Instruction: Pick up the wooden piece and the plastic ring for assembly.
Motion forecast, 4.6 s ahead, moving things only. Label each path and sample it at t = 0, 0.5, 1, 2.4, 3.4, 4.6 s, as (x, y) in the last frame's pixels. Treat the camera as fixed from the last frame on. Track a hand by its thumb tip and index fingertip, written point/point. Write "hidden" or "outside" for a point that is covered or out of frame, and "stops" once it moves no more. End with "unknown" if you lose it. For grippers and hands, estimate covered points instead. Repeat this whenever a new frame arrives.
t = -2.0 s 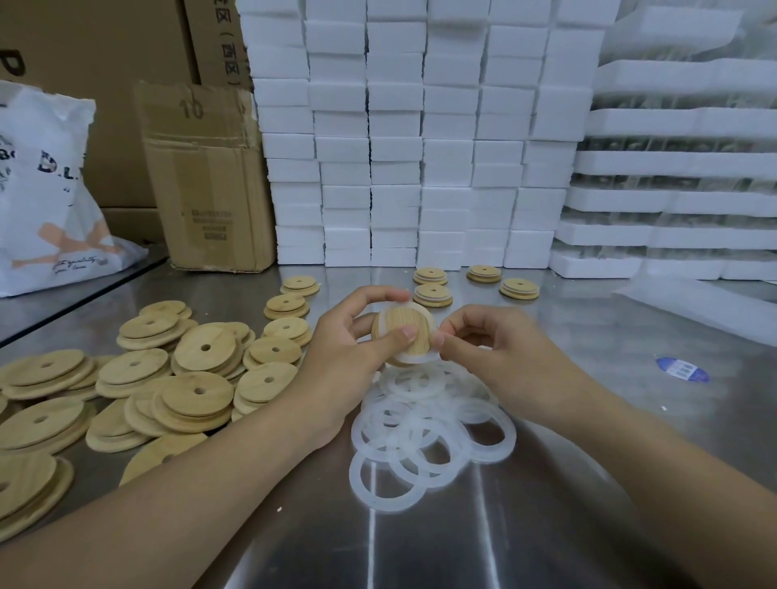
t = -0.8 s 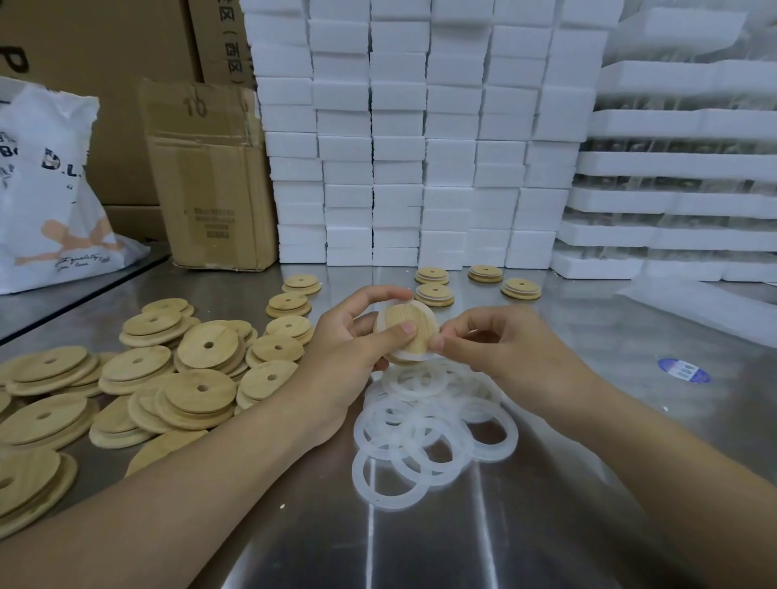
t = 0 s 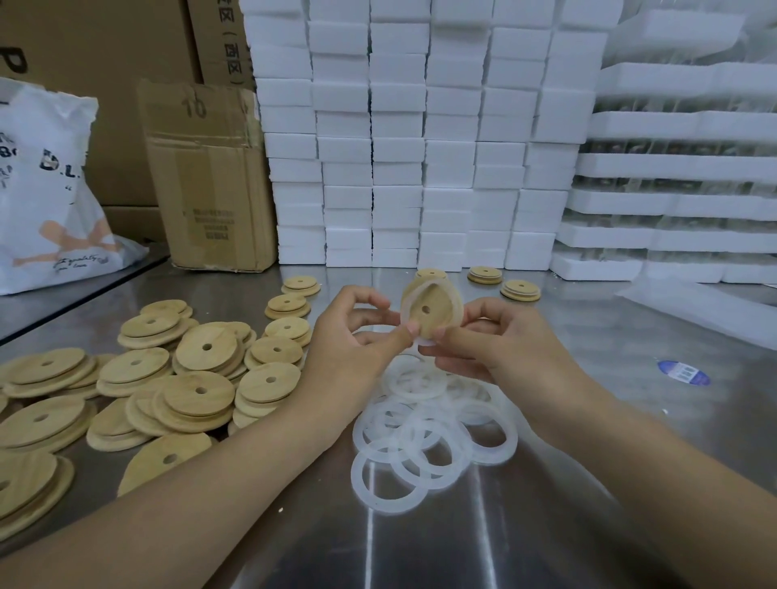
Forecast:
round wooden lid with hole: (431, 308) (433, 307) (434, 311) (427, 336) (437, 318) (503, 323)
translucent white plastic ring: (431, 308) (431, 309) (432, 309) (428, 337) (436, 322) (502, 327)
left hand: (415, 322)/(393, 307) (400, 308)/(401, 318) (401, 307)/(398, 307) (393, 309)/(405, 311) (406, 313)/(419, 300) (417, 332)/(434, 330)
right hand: (433, 334)/(443, 330) (436, 333)/(425, 320) (438, 335)/(424, 324) (439, 356)/(422, 359) (461, 316)/(457, 295) (489, 350)/(512, 322)

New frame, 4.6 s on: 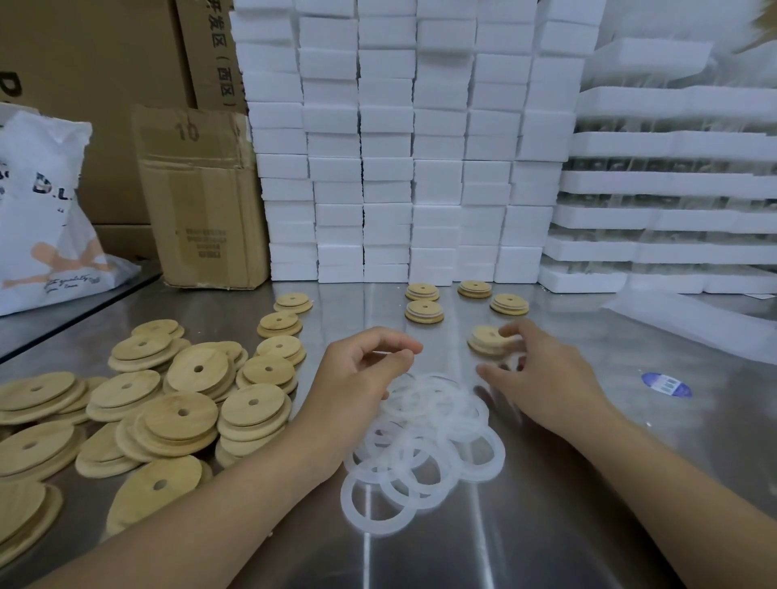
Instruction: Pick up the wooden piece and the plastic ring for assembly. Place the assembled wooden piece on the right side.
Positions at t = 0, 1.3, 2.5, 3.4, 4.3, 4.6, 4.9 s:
round wooden lid with hole: (489, 340) (463, 298) stops
round wooden lid with hole: (267, 372) (346, 384) (372, 362) (414, 370) (414, 366) stops
translucent white plastic ring: hidden (414, 396) (415, 397) (418, 369) (415, 364) (415, 358) (416, 355)
left hand: (405, 351)/(421, 348) (379, 385)/(365, 370) (389, 359)/(378, 329) (429, 364)/(435, 332) (410, 343)/(430, 332) (397, 340)/(425, 328) (395, 337)/(421, 326)
right hand: (477, 365)/(499, 337) (426, 384)/(432, 389) (425, 369)/(410, 358) (425, 336)/(420, 335) (432, 337)/(430, 335) (439, 335)/(430, 331) (442, 335)/(433, 329)

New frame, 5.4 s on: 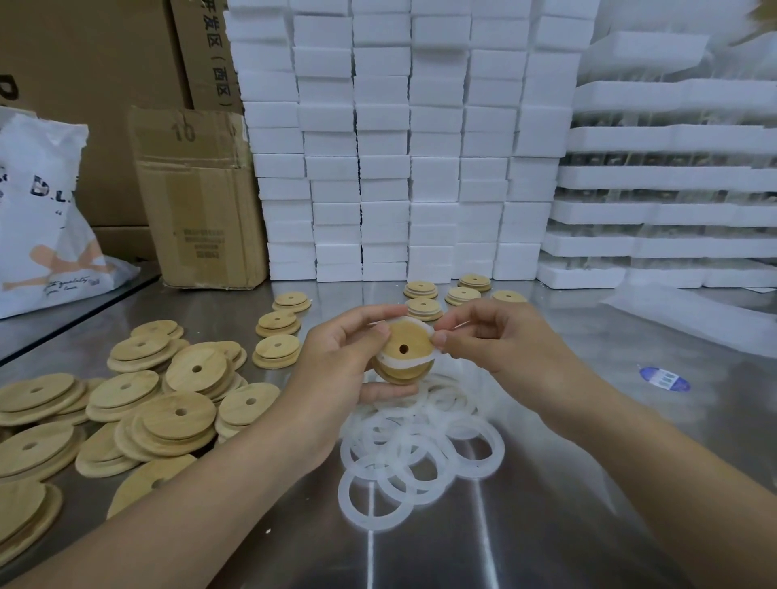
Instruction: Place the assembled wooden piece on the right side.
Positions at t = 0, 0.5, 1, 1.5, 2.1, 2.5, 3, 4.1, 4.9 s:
round wooden lid with hole: (404, 350) (392, 343) (401, 350) (419, 319) (420, 309) (404, 332) (403, 335) (398, 344) (413, 335)
translucent white plastic ring: (406, 342) (393, 339) (400, 347) (415, 318) (418, 307) (405, 329) (404, 332) (399, 342) (414, 332)
left hand: (385, 327)/(409, 317) (384, 329)/(391, 306) (400, 336)/(408, 306) (403, 338)/(400, 339) (386, 317)/(393, 322) (374, 315)/(379, 318) (372, 309)/(382, 312) (372, 316)/(396, 306) (380, 328)/(386, 312)
right hand: (434, 336)/(438, 333) (422, 350)/(431, 325) (412, 354)/(412, 351) (414, 347)/(441, 349) (417, 333)/(432, 329) (401, 355)/(422, 353) (404, 355)/(424, 351) (406, 361)/(417, 352) (416, 348)/(425, 342)

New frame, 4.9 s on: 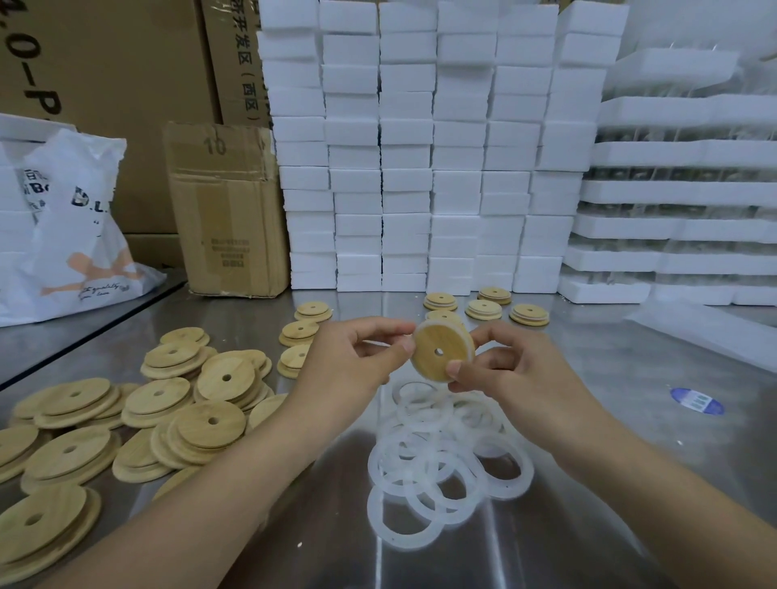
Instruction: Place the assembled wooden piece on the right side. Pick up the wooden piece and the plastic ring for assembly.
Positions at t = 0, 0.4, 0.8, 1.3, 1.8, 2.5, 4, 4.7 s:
round wooden lid with hole: (441, 350) (438, 352) (446, 343) (531, 366) (488, 325) stops
round wooden lid with hole: (295, 359) (295, 359) (295, 359) (295, 359) (320, 360) (349, 352) (444, 388) (446, 388)
translucent white plastic ring: (442, 347) (440, 351) (448, 346) (531, 369) hidden hidden hidden hidden
translucent white plastic ring: hidden hidden hidden hidden hidden (454, 404) (442, 387) (440, 377)
left hand: (407, 342)/(413, 326) (409, 344)/(407, 336) (413, 350)/(418, 332) (404, 357)/(427, 356) (319, 359)/(321, 363) (366, 365)/(356, 321) (444, 368)/(444, 345) (435, 368)/(448, 348)
right hand: (444, 363)/(453, 357) (442, 364)/(453, 358) (453, 354)/(468, 330) (537, 356)/(551, 363) (508, 373)/(501, 364) (429, 410)/(433, 391) (449, 359)/(443, 361) (460, 345)/(451, 347)

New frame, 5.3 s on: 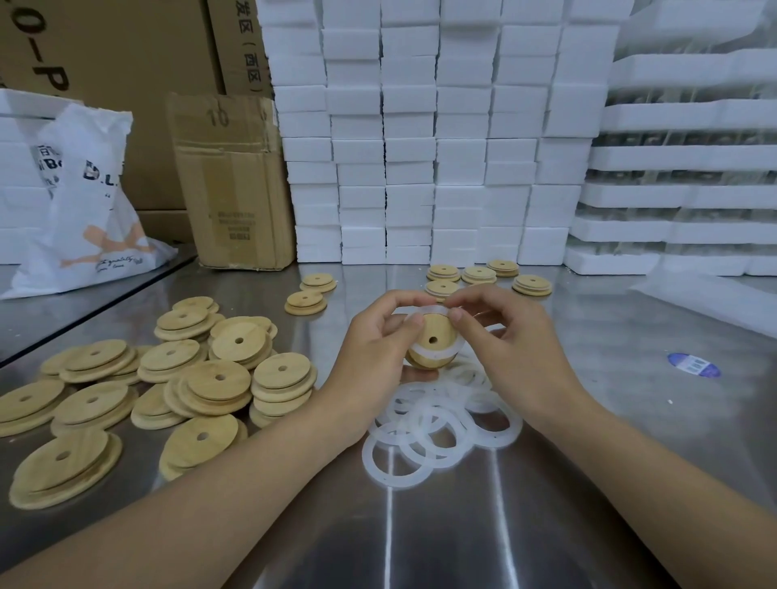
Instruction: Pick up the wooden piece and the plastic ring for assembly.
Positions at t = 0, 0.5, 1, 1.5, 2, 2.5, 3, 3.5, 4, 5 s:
round wooden lid with hole: (432, 339) (430, 337) (420, 331) (416, 326) (434, 308) (439, 299) (433, 295) (427, 310) (428, 310) (442, 293)
translucent white plastic ring: (433, 333) (431, 332) (422, 326) (418, 323) (434, 305) (438, 296) (432, 294) (428, 307) (429, 307) (442, 295)
left hand: (416, 316)/(435, 305) (414, 315)/(431, 304) (412, 315)/(419, 301) (408, 308)/(419, 294) (428, 308)/(414, 276) (420, 306)/(419, 321) (401, 288)/(405, 301) (394, 289)/(399, 291) (399, 283)/(405, 285) (421, 291)/(430, 290)
right hand: (455, 308)/(447, 302) (459, 316)/(446, 315) (447, 326)/(449, 314) (439, 331)/(446, 314) (442, 312)/(446, 313) (434, 315)/(456, 319) (436, 307)/(448, 309) (430, 325)/(449, 323) (434, 325)/(449, 319) (429, 319)/(449, 276)

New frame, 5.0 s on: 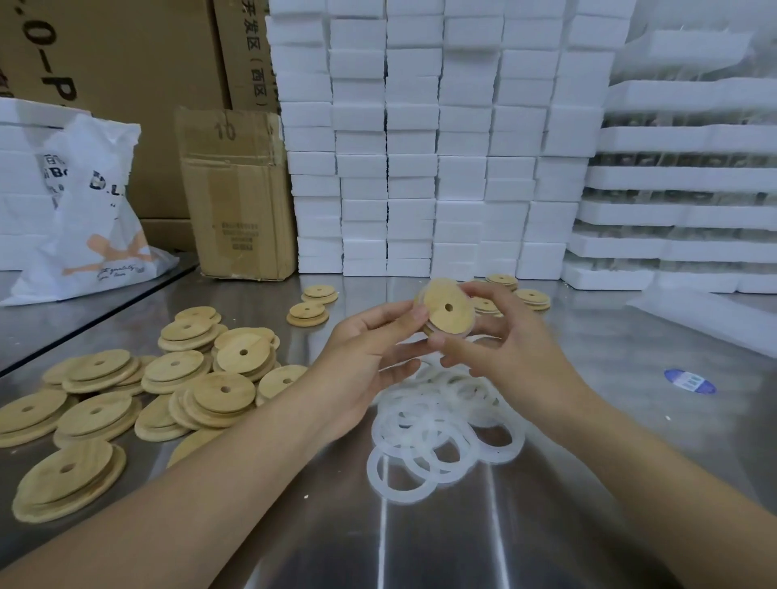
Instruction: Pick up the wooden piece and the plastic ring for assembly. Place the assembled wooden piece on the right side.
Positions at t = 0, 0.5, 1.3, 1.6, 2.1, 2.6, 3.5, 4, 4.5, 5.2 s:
round wooden lid with hole: (447, 308) (512, 354) (472, 320) (472, 320) (472, 320) hidden hidden hidden hidden hidden
round wooden lid with hole: (282, 383) (282, 383) (284, 396) (285, 401) (351, 376) (357, 357) (444, 344) stops
translucent white plastic ring: (447, 311) (512, 356) hidden hidden hidden hidden hidden hidden hidden hidden
translucent white plastic ring: hidden hidden hidden hidden (453, 366) (449, 346) (442, 343) (436, 349) (439, 345) (439, 342)
left hand: (426, 307)/(434, 305) (403, 324)/(419, 330) (337, 393)/(375, 367) (340, 397)/(370, 365) (386, 359)/(373, 336) (370, 340)/(365, 327) (444, 325)/(453, 330) (434, 327)/(449, 334) (430, 329)/(442, 327) (428, 325)/(443, 319)
right hand: (433, 335)/(453, 292) (491, 360)/(525, 330) (439, 370)/(427, 357) (428, 381)/(416, 367) (434, 355)/(433, 360) (455, 323)/(445, 324) (451, 315)/(447, 310) (449, 324)/(448, 321) (458, 319)/(455, 326) (459, 319)/(457, 330)

